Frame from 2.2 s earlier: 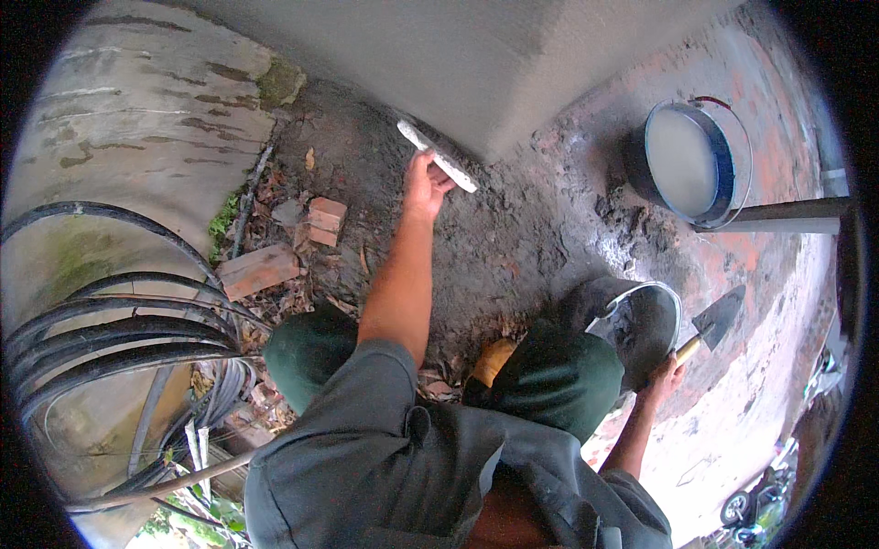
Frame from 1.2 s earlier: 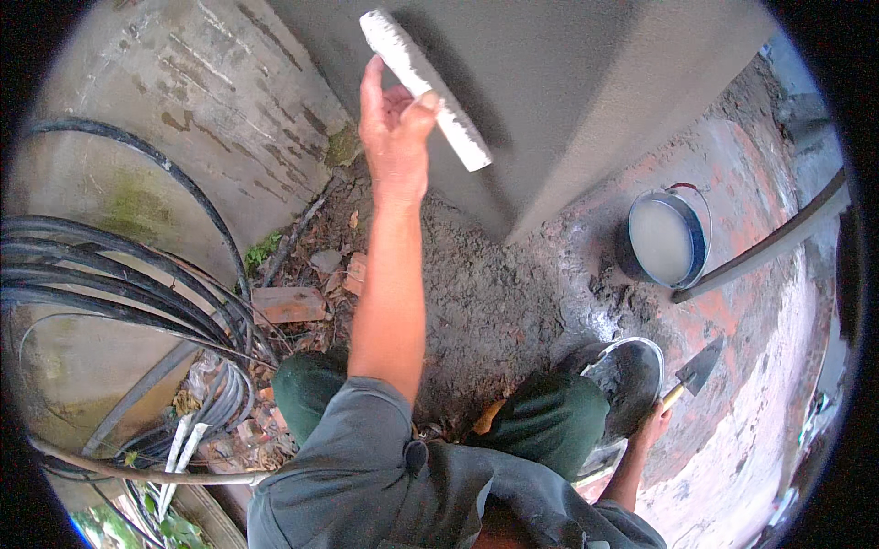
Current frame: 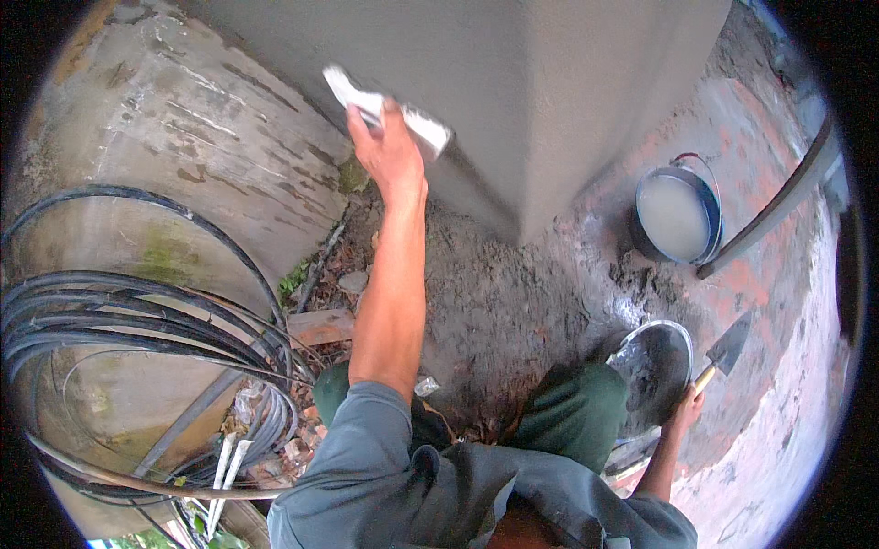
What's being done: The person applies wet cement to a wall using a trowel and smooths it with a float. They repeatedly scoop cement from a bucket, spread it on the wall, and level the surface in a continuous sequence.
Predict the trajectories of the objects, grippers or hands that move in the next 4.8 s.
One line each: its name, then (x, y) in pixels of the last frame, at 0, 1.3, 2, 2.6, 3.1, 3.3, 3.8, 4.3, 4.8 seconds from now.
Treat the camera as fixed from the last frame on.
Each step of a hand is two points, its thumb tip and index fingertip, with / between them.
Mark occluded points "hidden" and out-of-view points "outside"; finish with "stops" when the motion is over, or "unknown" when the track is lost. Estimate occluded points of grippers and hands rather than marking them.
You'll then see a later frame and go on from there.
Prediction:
white foam plastering float: (387, 111) (331, 35) (368, 131) (418, 81) (411, 128) (361, 101) (472, 223) (496, 219) (465, 84)
left hand: (385, 98)/(352, 99) (353, 36)/(298, 31) (363, 123)/(351, 128) (388, 40)/(357, 32) (410, 132)/(382, 117) (361, 102)/(341, 92) (471, 217)/(474, 216) (497, 218)/(474, 216) (496, 78)/(362, 46)

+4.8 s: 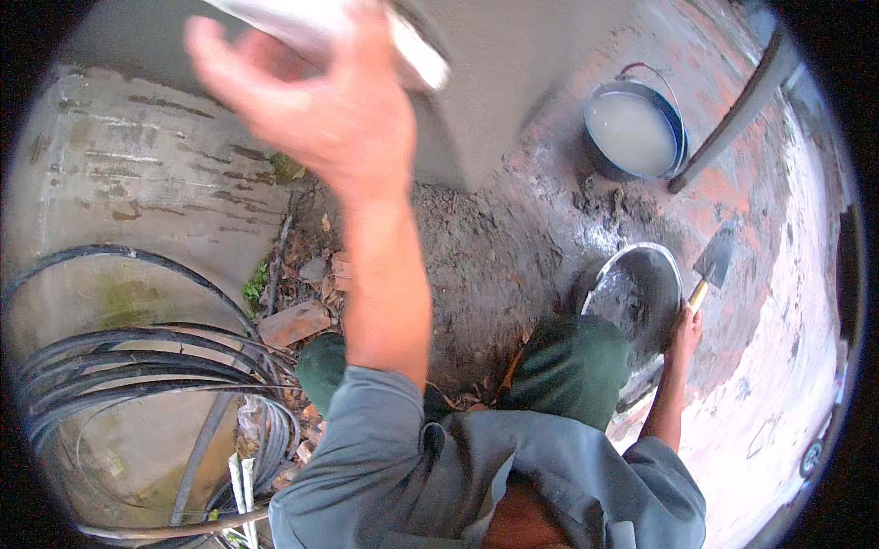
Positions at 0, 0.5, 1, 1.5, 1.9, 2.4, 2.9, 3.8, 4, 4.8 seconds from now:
white foam plastering float: (330, 30) (564, 181) (608, 178) (675, 261) (685, 278) (669, 266) (644, 245) (682, 228) (670, 208) (638, 215)
steel trowel with yellow handle: (711, 265) (726, 268) (667, 201) (629, 180) (651, 199) (629, 193) (622, 184) (498, 174) (525, 267) (410, 143)
left hand: (361, 12)/(215, 34) (576, 212)/(526, 139) (579, 160)/(597, 154) (654, 242)/(660, 227) (663, 265)/(675, 247) (645, 257)/(659, 250) (628, 243)/(630, 255) (464, 230)/(479, 192) (442, 287)/(458, 254) (330, 196)/(325, 162)
right hand: (684, 303)/(682, 308) (690, 307)/(689, 313) (663, 269)/(662, 244) (665, 250)/(645, 235) (673, 266)/(661, 245) (668, 277)/(657, 250) (654, 278)/(646, 246) (688, 251)/(690, 225) (686, 231)/(687, 200) (665, 232)/(665, 211)

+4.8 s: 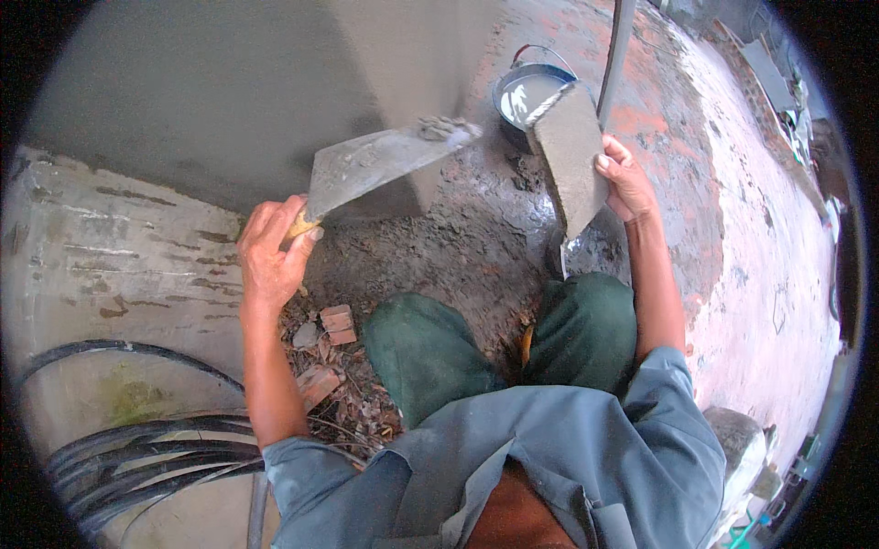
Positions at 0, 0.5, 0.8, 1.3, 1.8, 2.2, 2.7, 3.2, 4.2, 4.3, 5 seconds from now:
white foam plastering float: (570, 158) (575, 157) (578, 159) (600, 155) (621, 163) (637, 174) (618, 166) (637, 173) (644, 178) stops
steel trowel with yellow handle: (368, 165) (332, 148) (316, 133) (302, 203) (318, 242) (323, 219) (351, 227) (332, 225) (307, 228) (307, 227) (327, 231)
left hand: (312, 232)/(301, 201) (314, 216)/(297, 212) (291, 204)/(277, 217) (279, 264)/(267, 260) (293, 271)/(290, 257) (304, 242)/(294, 229) (335, 254)/(318, 252) (324, 245)/(305, 245) (294, 248)/(279, 245) (294, 247)/(279, 244) (314, 254)/(298, 247)
right hand: (596, 159)/(590, 145) (602, 159)/(590, 144) (604, 160)/(592, 145) (617, 158)/(606, 135) (637, 168)/(628, 143) (651, 178)/(642, 152) (633, 168)/(627, 144) (653, 175)/(649, 152) (658, 183)/(652, 159) stops

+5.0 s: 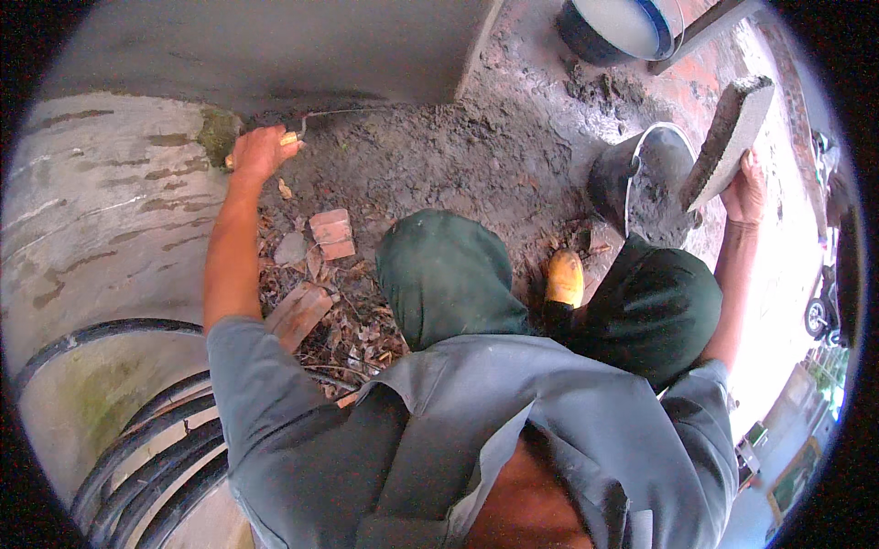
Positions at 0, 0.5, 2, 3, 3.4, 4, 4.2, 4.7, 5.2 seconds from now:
white foam plastering float: (727, 143) (730, 143) (727, 134) (720, 134) (712, 121) (721, 147) (708, 135) (705, 126) (700, 131)
steel trowel with yellow handle: (319, 117) (319, 103) (305, 101) (284, 152) (322, 162) (264, 146) (298, 150) (340, 158) (353, 146)
left hand: (301, 146)/(280, 138) (303, 131)/(281, 124) (291, 148)/(267, 151) (302, 191)/(297, 193) (328, 207)/(321, 200) (287, 186)/(279, 182) (313, 194)/(306, 189) (301, 194)/(303, 186) (336, 183)/(337, 175)
right hand: (742, 155)/(735, 128) (745, 158)/(740, 132) (744, 149)/(730, 121) (738, 148)/(729, 125) (728, 133)/(719, 107) (736, 154)/(729, 134) (726, 144)/(718, 122) (724, 138)/(715, 108) (718, 141)/(707, 114)

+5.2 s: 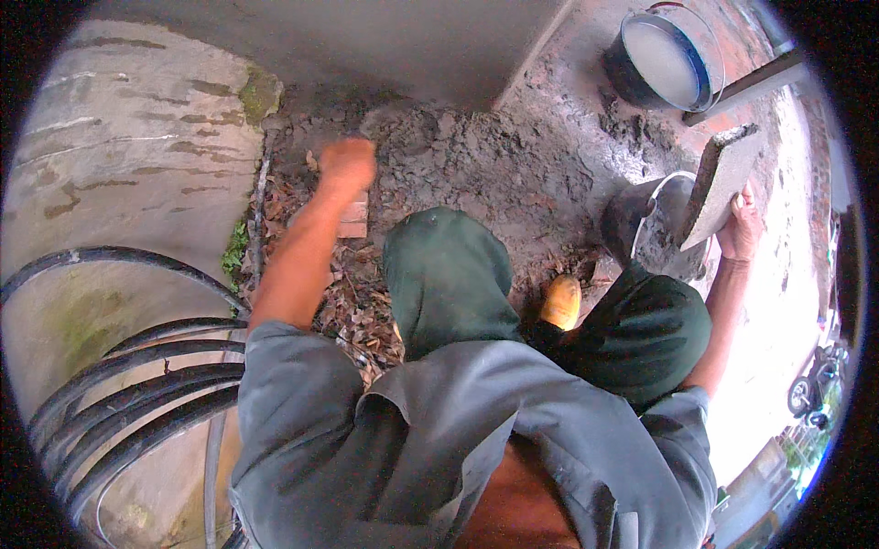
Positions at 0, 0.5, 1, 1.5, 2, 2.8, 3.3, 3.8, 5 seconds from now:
white foam plastering float: (720, 185) (709, 183) (679, 47) (646, 48) (649, 46) (654, 119) (496, 160) (472, 136) (338, 76)
steel trowel with yellow handle: (387, 133) (442, 138) (416, 175) (404, 194) stops
left hand: (363, 165)/(365, 158) (387, 179)/(388, 168) (368, 224)/(365, 205) (328, 258)/(316, 237) (367, 269)/(357, 252) (572, 170)/(557, 160) (469, 153)/(460, 136) (480, 139)/(447, 132) (336, 66)/(333, 80)
right hand: (734, 198)/(729, 171) (737, 201)/(735, 185) (693, 70)/(704, 63) (643, 69)/(643, 59) (647, 69)/(662, 57) (666, 135)/(660, 95) (524, 164)/(524, 145) (490, 140)/(486, 135) (687, 190)/(699, 174)

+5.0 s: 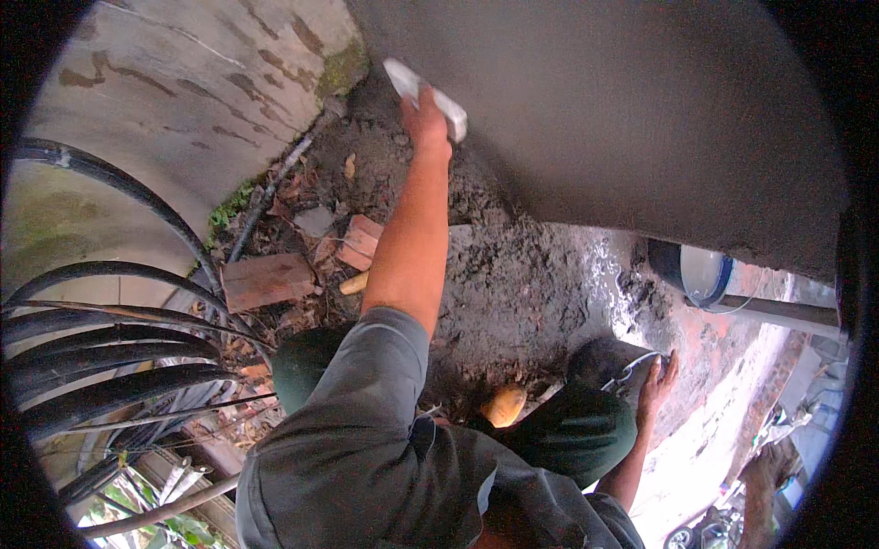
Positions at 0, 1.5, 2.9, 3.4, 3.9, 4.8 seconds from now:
white foam plastering float: (426, 99) outside (789, 144) (593, 207) (690, 173) (532, 216)
left hand: (432, 91)/(417, 98) outside (734, 232)/(773, 118) (611, 230)/(557, 174) (682, 220)/(667, 154) (524, 200)/(536, 203)
right hand: (658, 359)/(674, 350) (647, 353)/(670, 346) (637, 349)/(665, 343) (636, 352)/(665, 343) (637, 354)/(666, 344) (638, 359)/(668, 347)

